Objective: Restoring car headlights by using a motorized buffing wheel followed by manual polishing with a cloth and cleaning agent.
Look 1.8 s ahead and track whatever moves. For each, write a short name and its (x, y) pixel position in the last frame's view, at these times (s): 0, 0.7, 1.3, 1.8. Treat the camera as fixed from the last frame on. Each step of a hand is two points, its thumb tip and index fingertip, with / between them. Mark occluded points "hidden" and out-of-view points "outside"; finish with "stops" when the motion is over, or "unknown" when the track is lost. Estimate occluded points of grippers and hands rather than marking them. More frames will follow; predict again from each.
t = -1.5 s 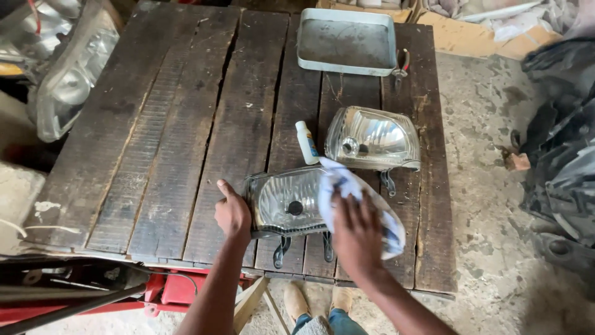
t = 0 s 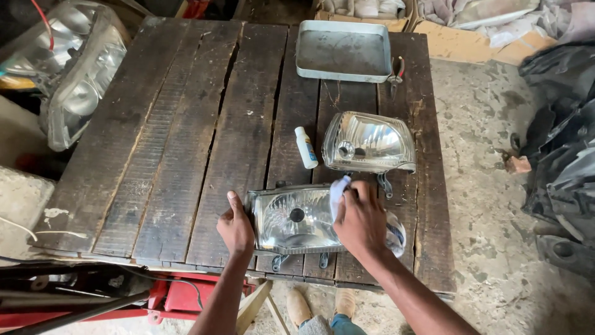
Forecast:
white cloth with blue stripes: (366, 214) (336, 198) (315, 201) (327, 197)
clear car headlight with black mounting tabs: (311, 219) (306, 219) (302, 221) (296, 216)
left hand: (233, 196)/(250, 223) (227, 180)/(263, 199) (255, 175)/(258, 180) (302, 184)/(301, 186)
right hand: (344, 201)/(347, 202) (312, 190)/(313, 189) (328, 177)/(319, 170) (340, 167)/(334, 161)

